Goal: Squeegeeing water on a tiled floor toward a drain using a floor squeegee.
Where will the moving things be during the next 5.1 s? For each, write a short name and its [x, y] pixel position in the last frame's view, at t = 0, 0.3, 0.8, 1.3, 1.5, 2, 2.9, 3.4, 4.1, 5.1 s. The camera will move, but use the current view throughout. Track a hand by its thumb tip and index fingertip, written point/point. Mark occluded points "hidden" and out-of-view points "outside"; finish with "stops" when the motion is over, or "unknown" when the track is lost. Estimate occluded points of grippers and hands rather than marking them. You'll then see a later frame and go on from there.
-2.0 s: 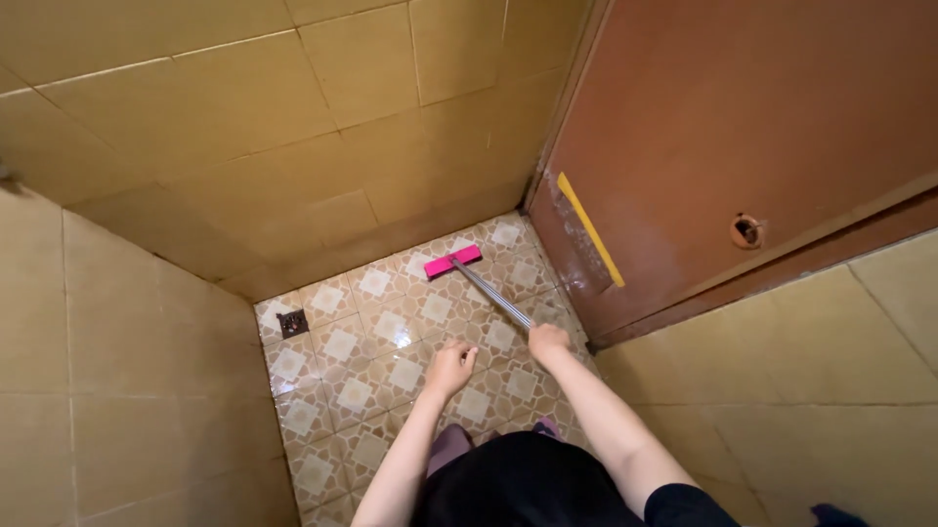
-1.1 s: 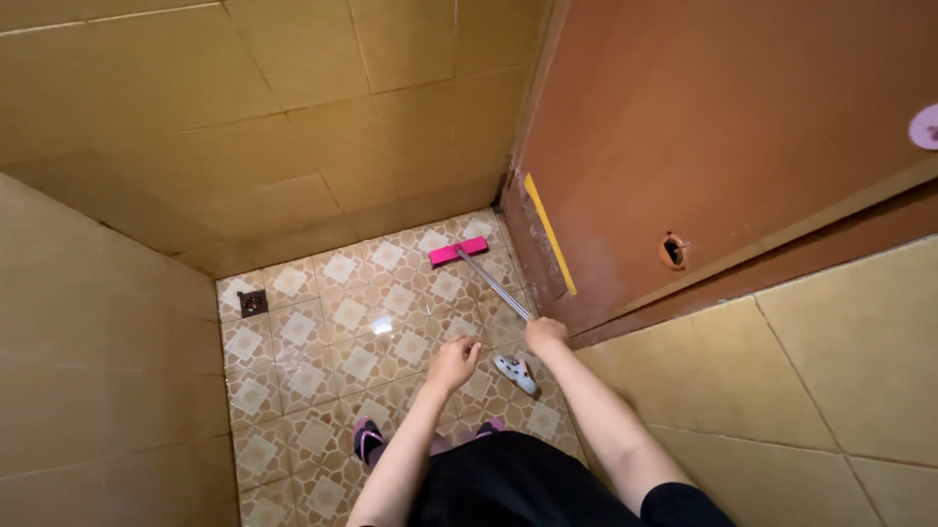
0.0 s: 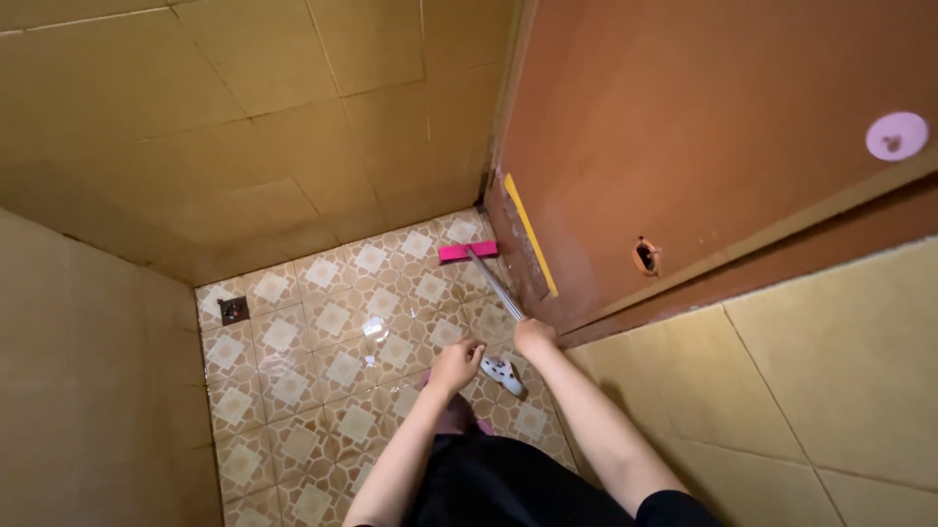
pink floor squeegee with metal handle: [482, 266] [478, 248] [479, 217] [473, 209] [476, 208] [483, 231] [495, 274] [492, 282] [495, 263] [500, 290]
left hand: [484, 347]/[485, 344] [481, 319]/[479, 318] [482, 279]/[481, 279] [476, 270]/[475, 269] [477, 277]/[477, 276] [489, 309]/[488, 307] [512, 348]/[512, 344] [512, 349]/[510, 345] [508, 344]/[506, 341] [518, 358]/[517, 354]
right hand: [523, 327]/[527, 327] [520, 307]/[523, 306] [526, 265]/[529, 270] [528, 263]/[533, 264] [522, 262]/[527, 264] [530, 286]/[533, 288] [545, 332]/[548, 333] [542, 339]/[543, 336] [544, 322]/[545, 320] [550, 340]/[551, 340]

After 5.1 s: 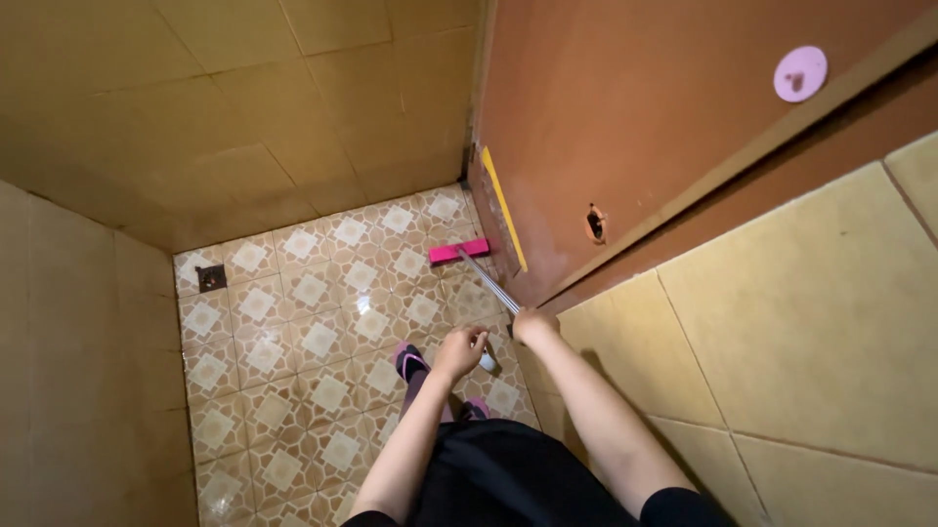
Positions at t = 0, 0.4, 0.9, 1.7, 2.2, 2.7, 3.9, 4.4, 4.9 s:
left hand: [487, 333]/[487, 330] [486, 335]/[487, 333] [480, 341]/[481, 337] [471, 336]/[470, 333] [474, 339]/[474, 335] [479, 346]/[478, 343] [483, 361]/[483, 356] stops
right hand: [523, 318]/[525, 319] [528, 330]/[532, 329] [520, 318]/[527, 326] [515, 316]/[517, 312] [519, 305]/[527, 313] [524, 325]/[529, 329] [526, 342]/[534, 359] [518, 321]/[525, 340] [518, 329]/[527, 345]

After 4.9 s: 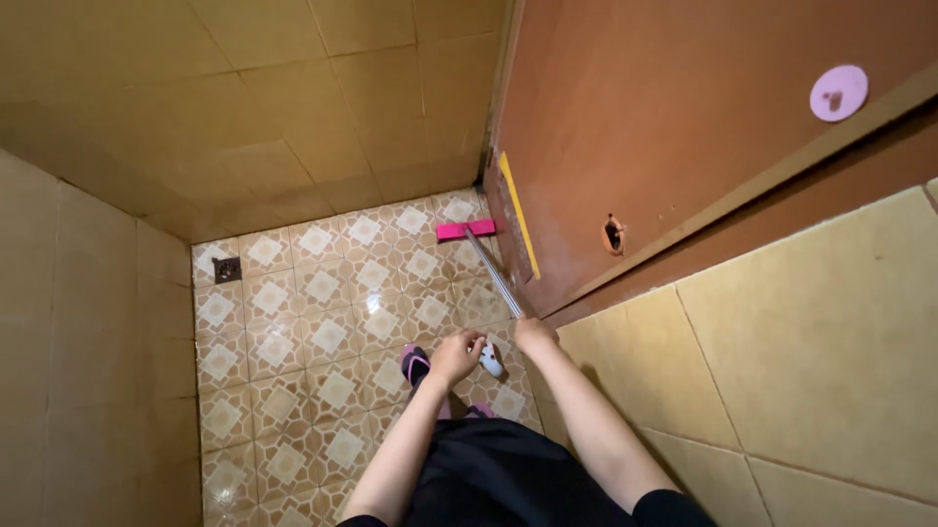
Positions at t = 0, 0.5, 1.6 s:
pink floor squeegee with metal handle: [481, 249] [481, 268] [479, 283]
right hand: [521, 310]/[529, 328] [526, 327]/[530, 340] [521, 344]/[523, 345]

